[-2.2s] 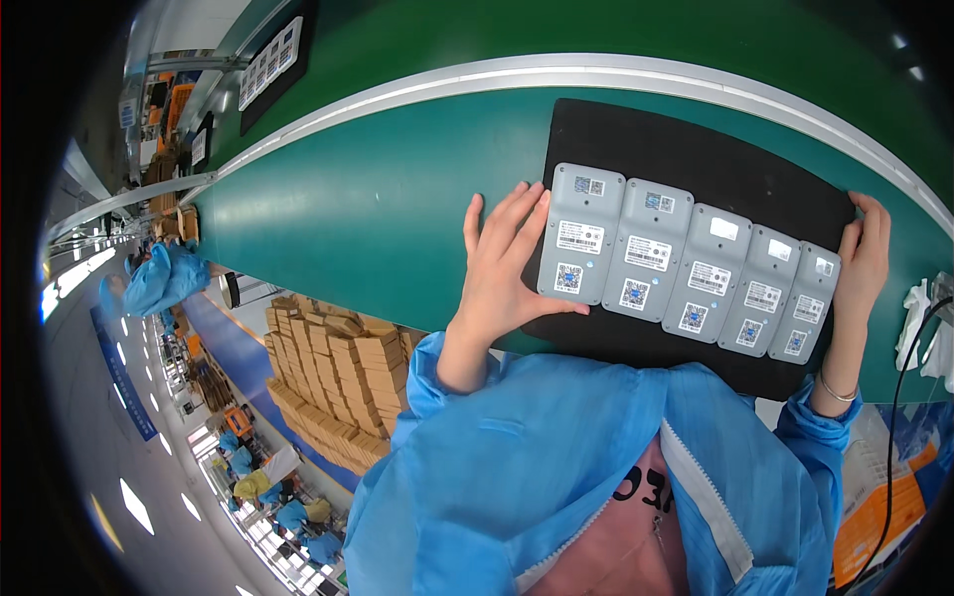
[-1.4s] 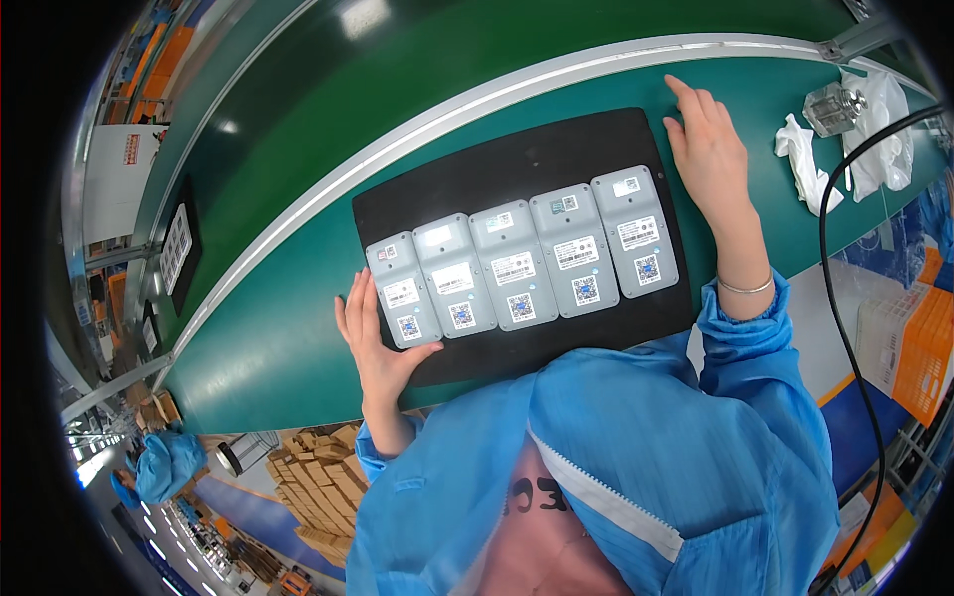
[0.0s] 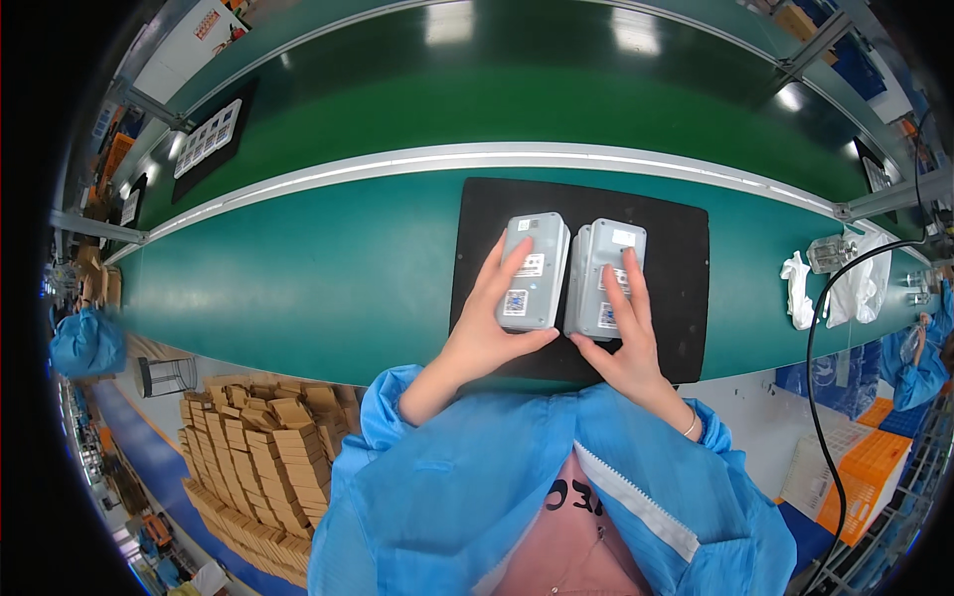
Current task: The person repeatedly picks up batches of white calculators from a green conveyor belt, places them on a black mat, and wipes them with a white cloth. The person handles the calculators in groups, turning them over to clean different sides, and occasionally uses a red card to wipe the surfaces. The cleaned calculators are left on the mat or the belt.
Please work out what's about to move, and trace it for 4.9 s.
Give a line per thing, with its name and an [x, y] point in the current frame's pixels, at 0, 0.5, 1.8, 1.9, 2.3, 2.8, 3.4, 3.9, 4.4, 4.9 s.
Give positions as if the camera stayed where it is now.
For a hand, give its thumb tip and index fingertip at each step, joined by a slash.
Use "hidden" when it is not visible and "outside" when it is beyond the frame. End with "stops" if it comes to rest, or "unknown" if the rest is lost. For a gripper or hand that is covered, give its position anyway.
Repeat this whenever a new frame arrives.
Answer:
white calculator with gray back: [531, 270] [610, 282] [616, 298] [611, 288] [588, 263] [617, 251] [544, 259] [515, 251] [544, 300] [518, 286]
white calculator with gray back: [562, 274] hidden [607, 332] [601, 317] [572, 281] [604, 277] [544, 283] [538, 259] [563, 294] [562, 296]
white calculator with gray back: hidden hidden [589, 402] [581, 396] [569, 346] [606, 342] [541, 348] [575, 307] [641, 316] [690, 300]
white calculator with gray back: [578, 283] hidden [597, 383] [588, 373] [566, 324] [599, 322] [543, 328] [564, 291] [613, 305] [630, 308]
white calculator with gray back: [613, 279] hidden [602, 361] [595, 347] [568, 302] [600, 301] [544, 305] [551, 276] [586, 300] [597, 301]
left hand: [551, 339]/[530, 242] [601, 336]/[579, 235] [596, 419]/[583, 283] [587, 423]/[571, 268] [498, 277]/[523, 226] [534, 250]/[558, 222] [498, 357]/[520, 249] [550, 345]/[499, 261] [549, 375]/[534, 245] [550, 359]/[573, 241]
right hand: [574, 340]/[605, 266] [638, 301]/[648, 241] [588, 360]/[642, 283] [603, 363]/[645, 277] [593, 351]/[604, 258] [607, 364]/[656, 262] [569, 374]/[583, 239] [608, 328]/[616, 264] [616, 375]/[646, 272] [616, 372]/[642, 259]

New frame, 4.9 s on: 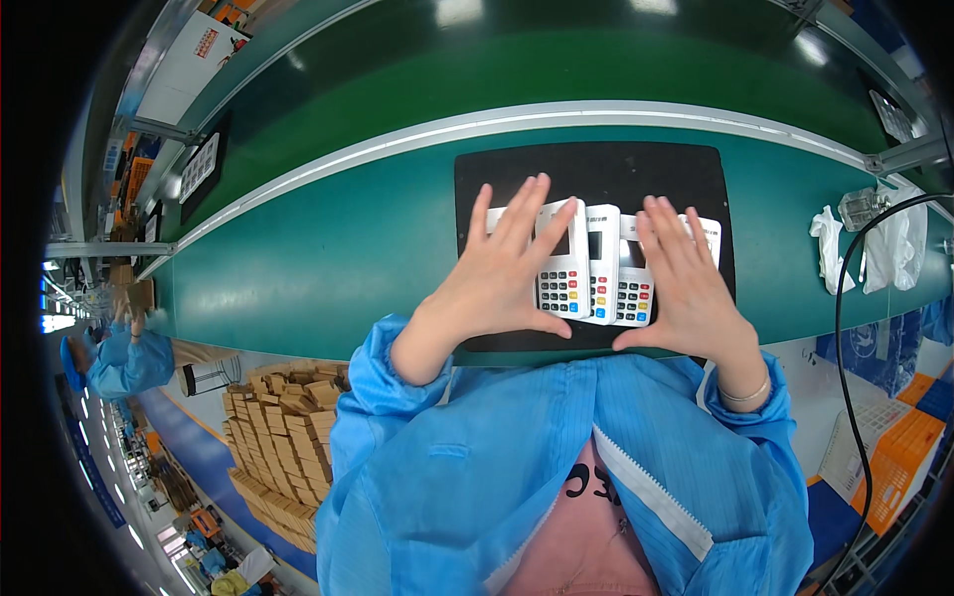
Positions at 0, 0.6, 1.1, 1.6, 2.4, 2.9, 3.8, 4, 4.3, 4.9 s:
white calculator with gray back: [507, 253] [481, 255] [491, 253] stops
white calculator with gray back: [560, 261] [539, 261] [547, 254] stops
white calculator with gray back: [638, 271] [655, 265] stops
white wiping cloth: [829, 250] [829, 250] [829, 250] [825, 247] [895, 243] [809, 262] [626, 247] [597, 249] [613, 255] [815, 252]
left hand: [557, 329]/[567, 202] [532, 336]/[543, 212] [494, 323]/[463, 253] [499, 322]/[449, 234] [500, 304]/[453, 221] [513, 310]/[458, 224] unknown
right hand: [629, 342]/[647, 217] [663, 314]/[663, 215] [730, 301]/[723, 271] [845, 277]/[848, 279] [885, 233]/[886, 225] [818, 266]/[822, 251] [639, 276]/[622, 251] [606, 283]/[587, 253] [620, 263]/[612, 255] [812, 273]/[828, 258]

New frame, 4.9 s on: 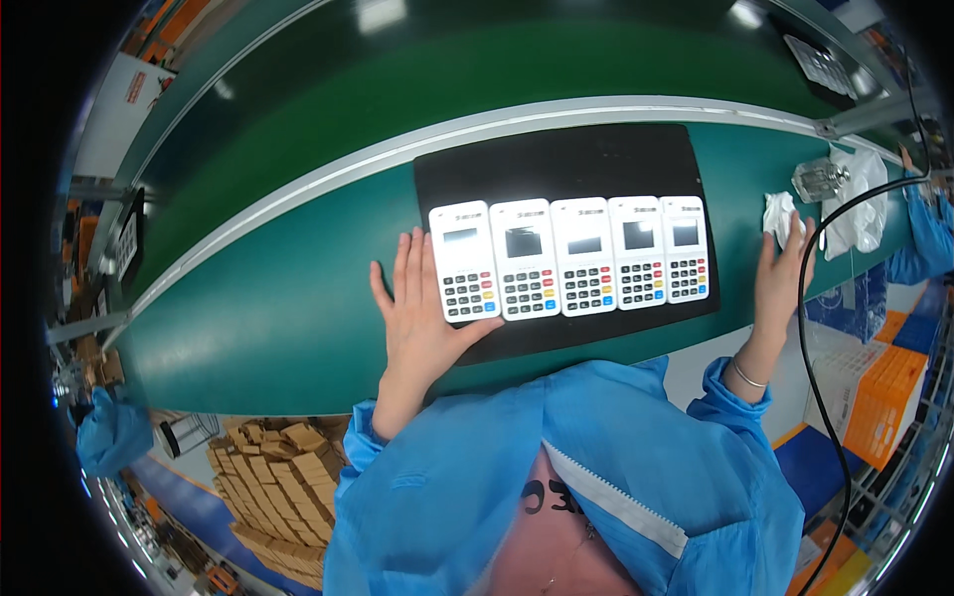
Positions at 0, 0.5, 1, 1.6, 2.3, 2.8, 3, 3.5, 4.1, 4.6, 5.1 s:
black rectangular mat: [569, 238] [569, 238] [569, 238] [569, 238] [569, 238] [569, 238] [569, 238] [569, 238] [569, 238] [491, 247] [273, 222]
white calculator with gray back: [464, 261] [464, 261] [464, 261] [464, 261] [464, 261] [464, 261] [464, 261] [464, 261] [401, 284] [365, 284] [194, 267]
white calculator with gray back: [525, 258] [525, 258] [525, 258] [525, 258] [525, 258] [525, 258] [525, 258] [525, 258] [525, 258] [423, 276] [218, 250]
white calculator with gray back: [686, 249] [686, 249] [686, 249] [686, 249] [686, 249] [686, 249] [686, 249] [686, 249] [630, 271] [596, 266] [319, 203]
white calculator with gray back: [638, 252] [638, 252] [638, 252] [638, 252] [638, 252] [638, 252] [638, 252] [638, 252] [638, 252] [538, 272] [277, 224]
white calculator with gray back: [583, 256] [583, 256] [583, 256] [583, 256] [583, 256] [583, 256] [583, 256] [583, 256] [583, 256] [484, 276] [244, 239]
white wiping cloth: [778, 215] [784, 223] [832, 222] [771, 217] [512, 231] [502, 264] [641, 256] [790, 204] stops
left hand: [496, 322]/[428, 240] [488, 320]/[421, 238] [480, 320]/[420, 240] [499, 322]/[428, 242] [513, 322]/[439, 238] [509, 319]/[437, 239] [501, 323]/[432, 241] [483, 320]/[424, 242] [443, 342]/[377, 276] [441, 369]/[430, 356] [288, 289]/[255, 277]
right hand: [778, 235]/[792, 218] [804, 254]/[810, 252] [848, 210]/[849, 203] [782, 224]/[780, 206] [520, 261]/[491, 234] [505, 280]/[500, 266] [661, 233]/[662, 228] [702, 256]/[698, 225] [616, 329]/[653, 251] [654, 283]/[641, 248] [447, 308]/[415, 295]

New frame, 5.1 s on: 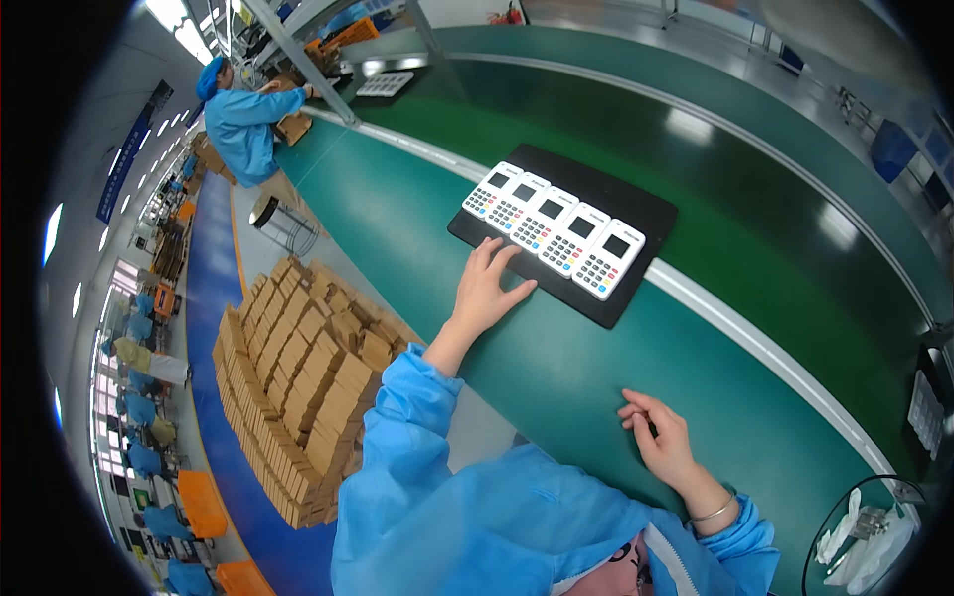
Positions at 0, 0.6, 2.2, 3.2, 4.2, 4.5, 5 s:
black rectangular mat: [563, 229] [568, 135] stops
white calculator with gray back: [492, 189] [516, 119] [516, 119] [516, 119] hidden hidden hidden
white calculator with gray back: [517, 201] [534, 122] [534, 122] [534, 122] hidden hidden hidden
white calculator with gray back: [608, 258] [592, 133] [592, 133] [592, 133] hidden hidden hidden
white calculator with gray back: [574, 238] [569, 128] [569, 128] [569, 128] hidden hidden hidden
white calculator with gray back: [544, 219] [554, 125] [554, 125] [554, 125] hidden hidden hidden
black rectangular mat: [927, 410] [927, 410] [913, 391] [701, 423] [691, 422] stops
white calculator with gray back: hidden [927, 400] [899, 362] [627, 394] [619, 373] [619, 373] [616, 365]
white calculator with gray back: hidden [933, 409] [909, 380] [662, 412] [659, 395] stops
white calculator with gray back: hidden [938, 418] [920, 400] [705, 439] [701, 416] [704, 413] [690, 419]
white calculator with gray back: hidden hidden [928, 416] [739, 456] [725, 440] stops
white calculator with gray back: hidden hidden [933, 419] [761, 456] [751, 452] stops
white calculator with gray back: hidden hidden hidden [790, 479] [771, 474] [772, 471] [765, 476]
left hand: [530, 282]/[516, 247] [573, 209]/[572, 205] [698, 397]/[727, 375] [646, 274]/[649, 267] [655, 490]/[694, 466] [657, 484]/[693, 460] [610, 455]/[618, 373]
right hand: [634, 416]/[626, 390] [686, 363]/[683, 342] [870, 377]/[878, 380] [615, 482]/[622, 473] [755, 503]/[763, 493] stops

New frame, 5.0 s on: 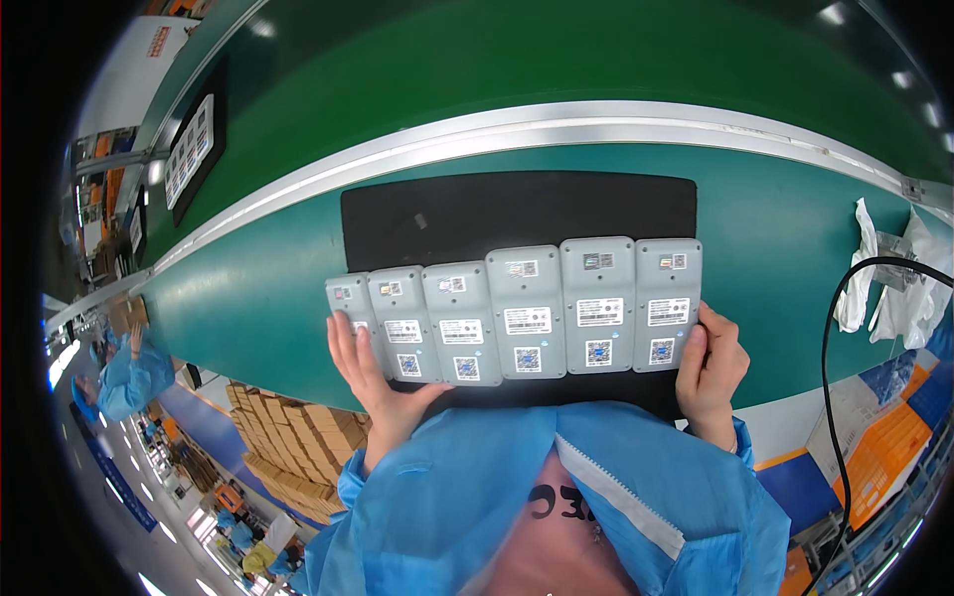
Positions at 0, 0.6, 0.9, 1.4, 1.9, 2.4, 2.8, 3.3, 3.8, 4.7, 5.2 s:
white calculator with gray back: [352, 320] [365, 323] [368, 325] [370, 328] [357, 329] [366, 322] [354, 315] [364, 312] [408, 310] [450, 326] hidden
white calculator with gray back: [599, 305] [599, 305] [599, 305] [599, 305] [608, 303] [605, 306] [602, 311] [602, 311] [579, 314] [537, 319] [400, 327]
white calculator with gray back: [668, 305] [698, 304] [709, 301] [719, 299] [715, 287] [687, 288] [659, 291] [674, 281] [626, 272] [590, 283] [485, 313]
left hand: [455, 380]/[363, 323] [384, 411]/[334, 345] [354, 401]/[357, 335] [388, 366]/[361, 339] [326, 406]/[362, 330] [327, 393]/[347, 322] [336, 372]/[329, 319] [412, 365]/[357, 298] [459, 365]/[413, 289] [522, 386]/[458, 292] [387, 393]/[432, 264]
right hand: [694, 329]/[697, 311] [726, 323]/[726, 311] [741, 321]/[735, 307] [750, 319]/[743, 306] [749, 305]/[741, 291] [722, 300]/[715, 286] [734, 304]/[734, 275] [633, 353]/[641, 296] [597, 347]/[588, 289] [544, 357]/[547, 300] [472, 387]/[417, 364]

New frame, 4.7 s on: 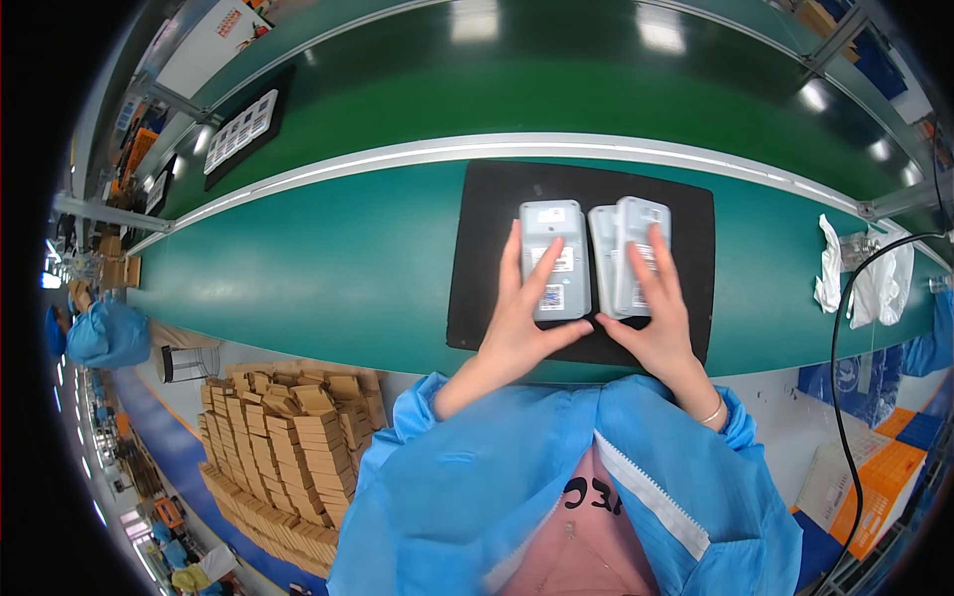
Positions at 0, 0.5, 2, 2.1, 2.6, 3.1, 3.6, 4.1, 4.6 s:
white calculator with gray back: [553, 259] hidden [594, 335] [560, 296] [590, 263] [617, 234] [666, 248] [687, 262] [689, 254]
white calculator with gray back: hidden hidden [567, 366] [533, 326] [582, 274] [624, 228] [676, 247] [702, 260] [703, 250]
white calculator with gray back: hidden hidden [580, 392] [527, 353] [599, 287] [656, 230] [702, 249] [730, 264] [734, 253]
white calculator with gray back: [602, 262] hidden [600, 306] [569, 265] [588, 257] [605, 250] [652, 255] [673, 268] [672, 261]
white calculator with gray back: [616, 265] [528, 239] [579, 272] [567, 238] [578, 252] [587, 266] [635, 257] [655, 275] [643, 271]
white calculator with gray back: [644, 256] [577, 258] [570, 244] [563, 217] [515, 212] [560, 268] [600, 257] [620, 277] [507, 243]
left hand: [590, 339]/[559, 238] [516, 280]/[540, 218] [579, 368]/[540, 235] [533, 298]/[532, 221] [524, 190]/[542, 202] [566, 343]/[573, 220] [618, 325]/[633, 212] [627, 321]/[648, 216] [567, 312]/[571, 204]
right hand: [606, 318]/[628, 244] [552, 330]/[546, 259] [592, 363]/[614, 260] [586, 364]/[611, 249] [546, 242]/[549, 192] [671, 253]/[609, 234] [696, 277]/[647, 244] [703, 330]/[642, 355] [682, 296]/[685, 263]

